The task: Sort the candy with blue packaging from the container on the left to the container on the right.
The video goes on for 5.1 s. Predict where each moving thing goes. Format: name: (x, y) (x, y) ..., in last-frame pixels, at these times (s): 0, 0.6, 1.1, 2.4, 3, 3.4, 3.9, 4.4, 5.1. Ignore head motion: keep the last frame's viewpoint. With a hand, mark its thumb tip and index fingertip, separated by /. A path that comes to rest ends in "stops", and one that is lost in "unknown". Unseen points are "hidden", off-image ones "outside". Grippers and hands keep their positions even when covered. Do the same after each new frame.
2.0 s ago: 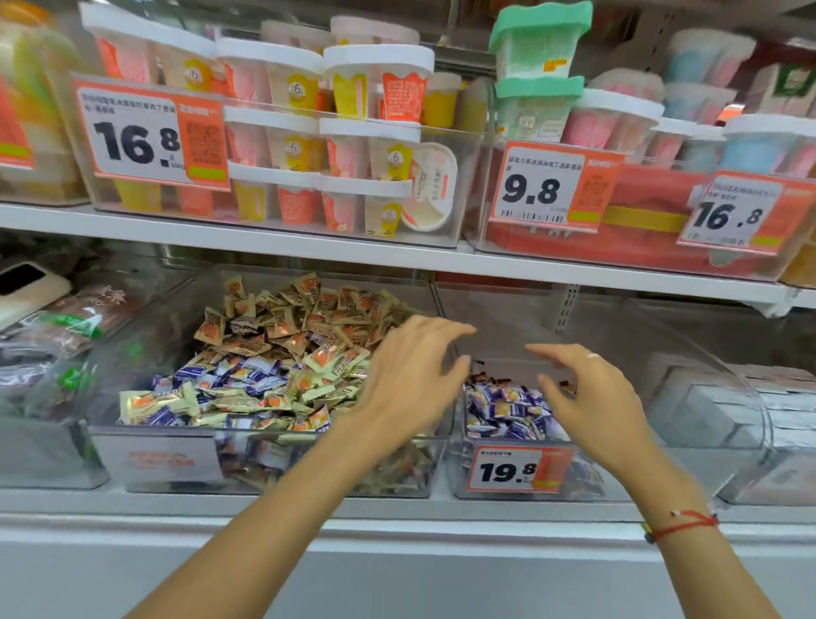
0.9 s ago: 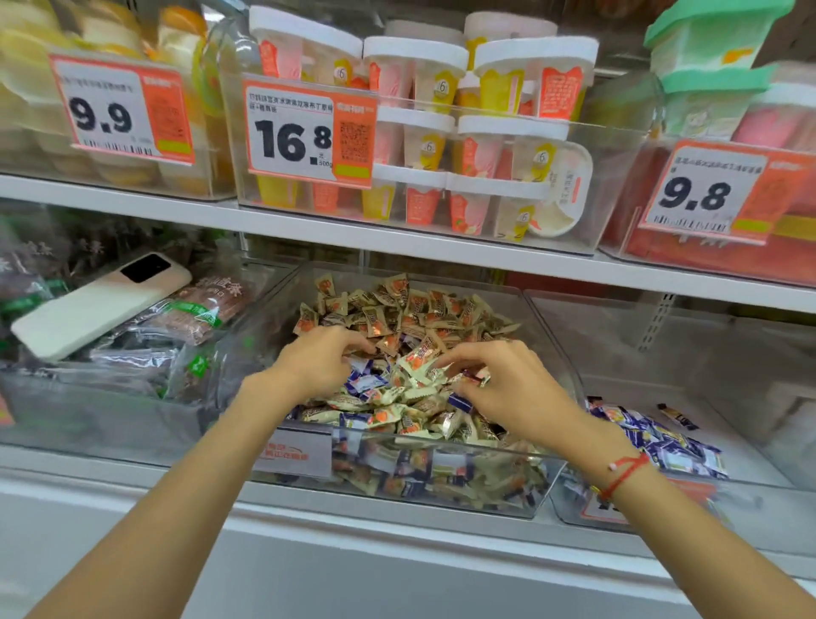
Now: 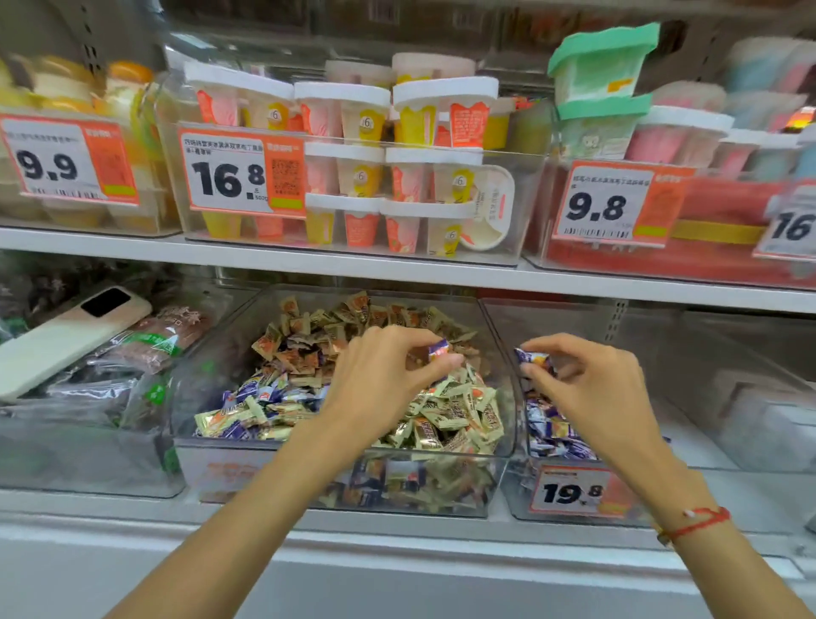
blue wrapped candy: hidden hidden (303, 397) (586, 393) hidden hidden hidden hidden hidden
blue wrapped candy: hidden hidden hidden hidden hidden hidden hidden (287, 396) (334, 359)
left hand: (465, 354)/(448, 352) (472, 381)/(486, 362) (306, 399)/(313, 383) (592, 385)/(593, 351) (233, 359)/(235, 327) (193, 391)/(185, 361) (196, 393)/(208, 347) (287, 401)/(293, 386) (340, 354)/(341, 343)
right hand: (525, 371)/(522, 352) (552, 379)/(526, 367) (339, 393)/(309, 382) (606, 402)/(585, 363) (333, 403)/(317, 395) (229, 435)/(230, 414) (378, 362)/(371, 348) (321, 385)/(310, 370) (403, 374)/(391, 360)

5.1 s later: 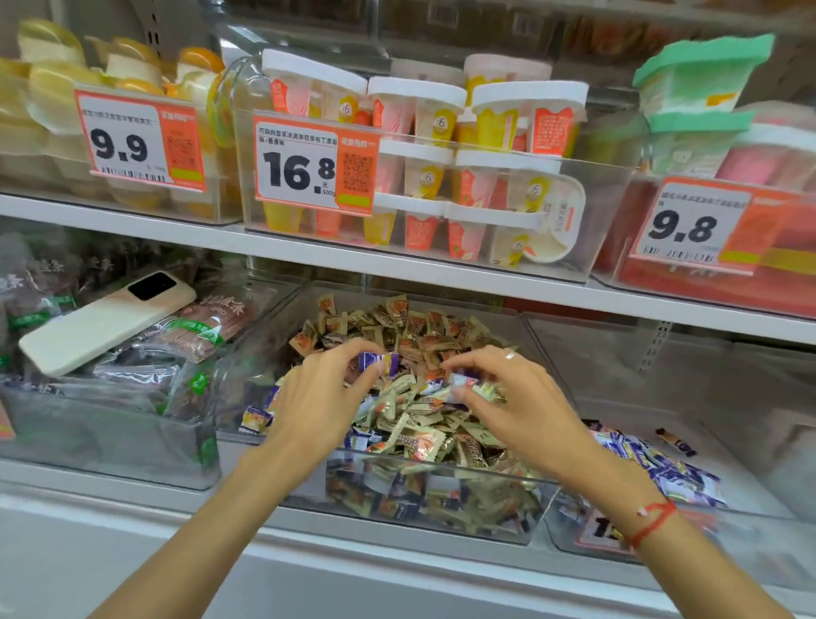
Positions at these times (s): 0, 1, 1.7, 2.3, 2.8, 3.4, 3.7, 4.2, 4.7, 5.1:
blue wrapped candy: hidden hidden hidden (299, 399) (547, 382) hidden hidden hidden hidden hidden
dark blue wrapped candy: hidden (459, 357) (459, 357) (459, 357) (459, 357) (459, 357) (458, 357) (456, 358) (453, 352) (636, 418)
blue wrapped candy: hidden hidden hidden hidden hidden hidden hidden (509, 392) (590, 394) hidden
left hand: (384, 359)/(384, 348) (401, 390)/(404, 376) (246, 376)/(249, 335) (244, 377)/(249, 336) (395, 394)/(401, 385) (405, 412)/(426, 395) (363, 382)/(372, 367) (440, 344)/(453, 333) (470, 361)/(455, 337) (648, 411)/(659, 379)
right hand: (451, 386)/(439, 370) (518, 387)/(501, 379) (351, 375)/(338, 369) (296, 413)/(302, 395) (521, 391)/(521, 372) (588, 391)/(569, 377) (439, 382)/(423, 368) (488, 401)/(497, 387) (578, 403)/(568, 385) (679, 453)/(666, 412)

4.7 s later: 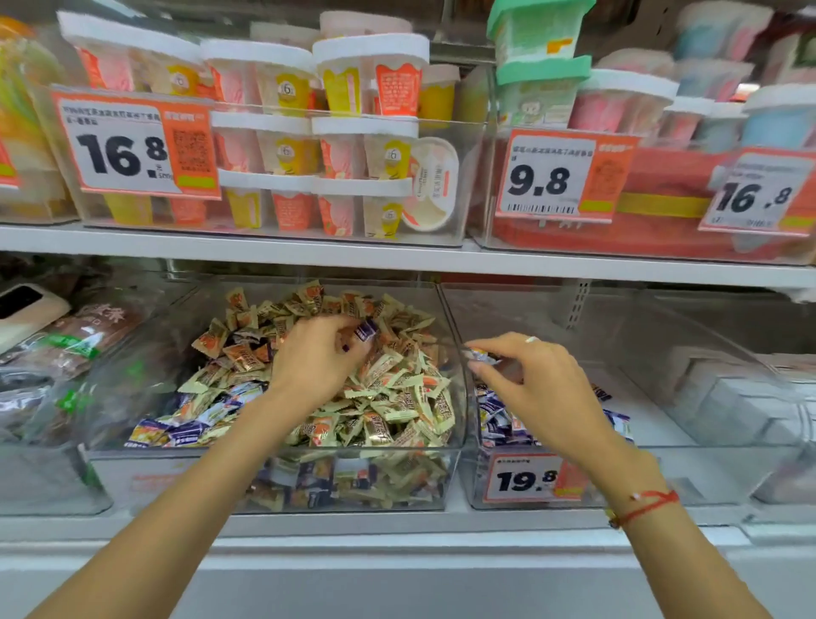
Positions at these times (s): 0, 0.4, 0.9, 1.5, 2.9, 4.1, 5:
dark blue wrapped candy: (365, 332) (538, 373) hidden hidden hidden hidden hidden
blue wrapped candy: hidden hidden hidden (245, 396) (505, 371) hidden hidden
left hand: (372, 339)/(358, 317) (536, 364)/(547, 332) (256, 365)/(270, 354) (240, 407)/(243, 393) (503, 365)/(529, 335) (268, 391)/(272, 375) (306, 399)/(315, 413)
right hand: (469, 366)/(462, 350) (574, 400)/(563, 363) (378, 406)/(365, 388) (264, 407)/(276, 413) (554, 402)/(542, 370) (330, 352)/(310, 330) (368, 393)/(340, 359)

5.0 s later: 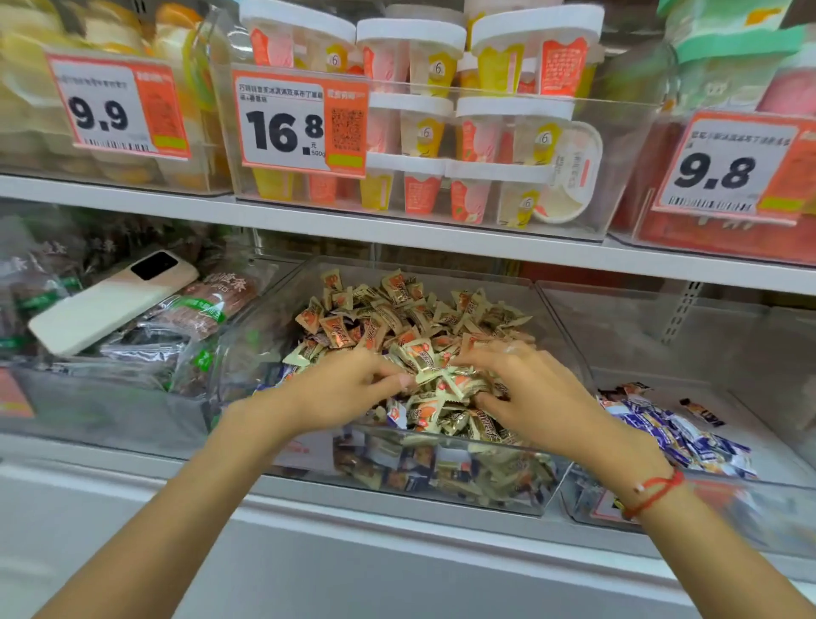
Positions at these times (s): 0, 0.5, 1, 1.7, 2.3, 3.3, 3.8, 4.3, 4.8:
blue wrapped candy: hidden hidden (402, 413) (342, 349) (437, 314) hidden hidden hidden hidden
blue wrapped candy: hidden hidden hidden (393, 365) (553, 335) hidden hidden hidden hidden
blue wrapped candy: hidden hidden hidden hidden hidden hidden hidden (415, 351) (545, 348)
blue wrapped candy: hidden hidden hidden hidden hidden hidden (370, 373) (436, 335) (653, 347)
left hand: (415, 385)/(417, 400) (413, 412)/(410, 417) (403, 416)/(410, 403) (346, 351)/(333, 361) (438, 315)/(439, 307) (375, 381)/(374, 364) (348, 385)/(353, 387) (414, 352)/(424, 329) (548, 353)/(549, 327)
right hand: (471, 387)/(444, 349) (452, 376)/(439, 362) (428, 390)/(410, 384) (390, 365)/(387, 353) (533, 343)/(536, 331) (477, 380)/(460, 366) (374, 379)/(376, 359) (429, 340)/(427, 323) (638, 363)/(636, 341)

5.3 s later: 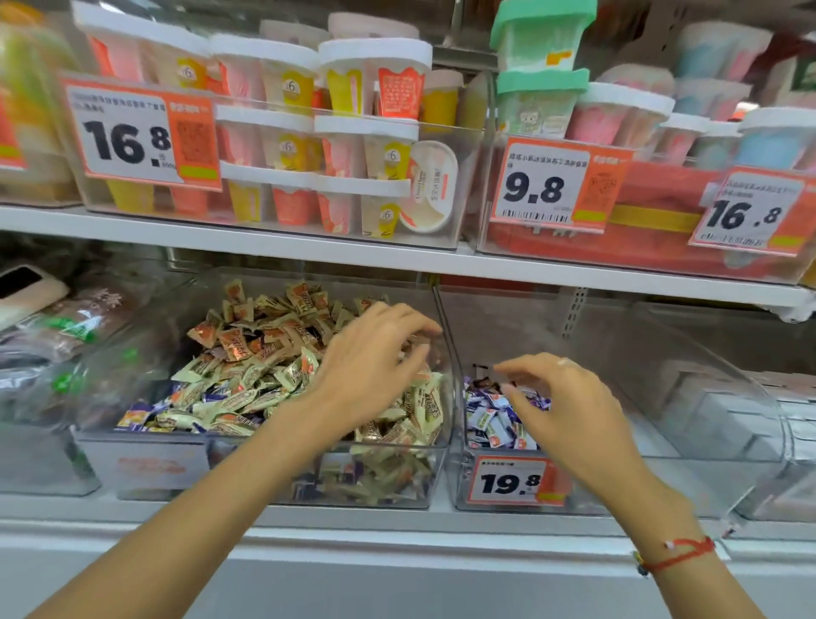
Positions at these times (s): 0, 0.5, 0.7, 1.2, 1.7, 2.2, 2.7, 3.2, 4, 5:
clear bin of mixed candy: (274, 393) (274, 393) (274, 393) (274, 393) (274, 393) (274, 393) (274, 393) (274, 393) (274, 406) (259, 459)
left hand: (431, 339)/(442, 321) (317, 376)/(324, 363) (264, 372)/(265, 363) (130, 370)/(117, 322) (117, 379)/(113, 333) (118, 379)/(112, 336) (119, 380)/(112, 335) (115, 363)/(107, 323) (238, 449)/(215, 446) (185, 520)/(190, 505)
right hand: (502, 386)/(489, 370) (413, 411)/(402, 376) (416, 425)/(409, 391) (263, 344)/(252, 324) (195, 355)/(210, 327) (264, 400)/(246, 371) (175, 380)/(203, 358) (217, 371)/(213, 345) (369, 480)/(374, 448) (389, 513)/(392, 506)

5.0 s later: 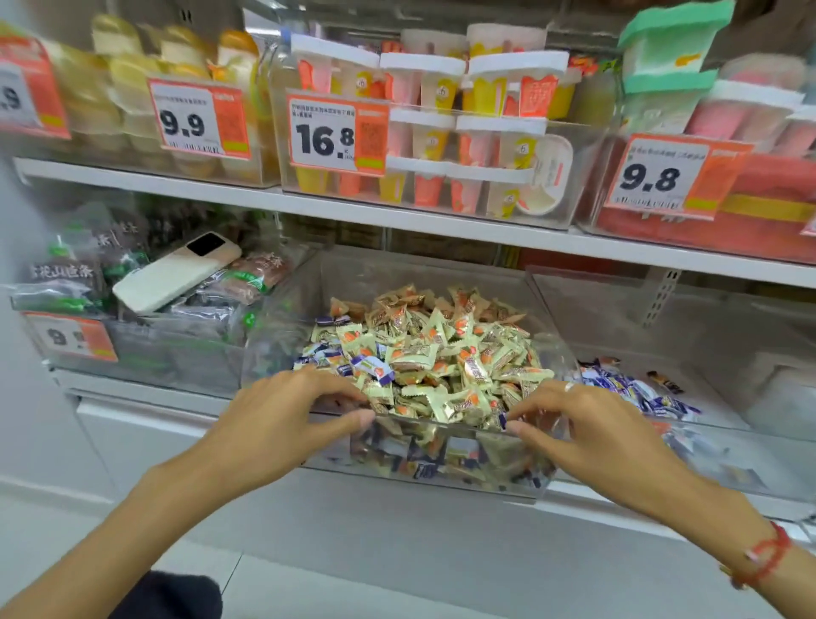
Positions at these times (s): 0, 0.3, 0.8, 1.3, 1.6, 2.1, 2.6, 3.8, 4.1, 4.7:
clear bin of mixed candy: (411, 380) (408, 364) stops
blue and white wrapped candy: hidden hidden (348, 329) (357, 324) (353, 326) (325, 285) (495, 300) hidden hidden hidden
blue wrapped candies: hidden hidden (369, 351) (427, 315) (397, 328) (388, 333) (583, 294) hidden hidden hidden
left hand: (369, 411)/(364, 406) (399, 363)/(386, 342) (355, 323)/(358, 308) (372, 322)/(367, 313) (365, 322)/(361, 313) (337, 281)/(338, 275) (505, 296)/(509, 286) (277, 305)/(276, 282) (273, 301)/(276, 282) (280, 318)/(274, 285)
right hand: (507, 430)/(507, 429) (396, 349)/(383, 326) (365, 356)/(381, 361) (421, 321)/(410, 309) (385, 343)/(372, 334) (383, 346)/(374, 323) (577, 307)/(577, 286) (345, 310)/(329, 309) (336, 328)/(324, 322) (388, 298)/(383, 293)

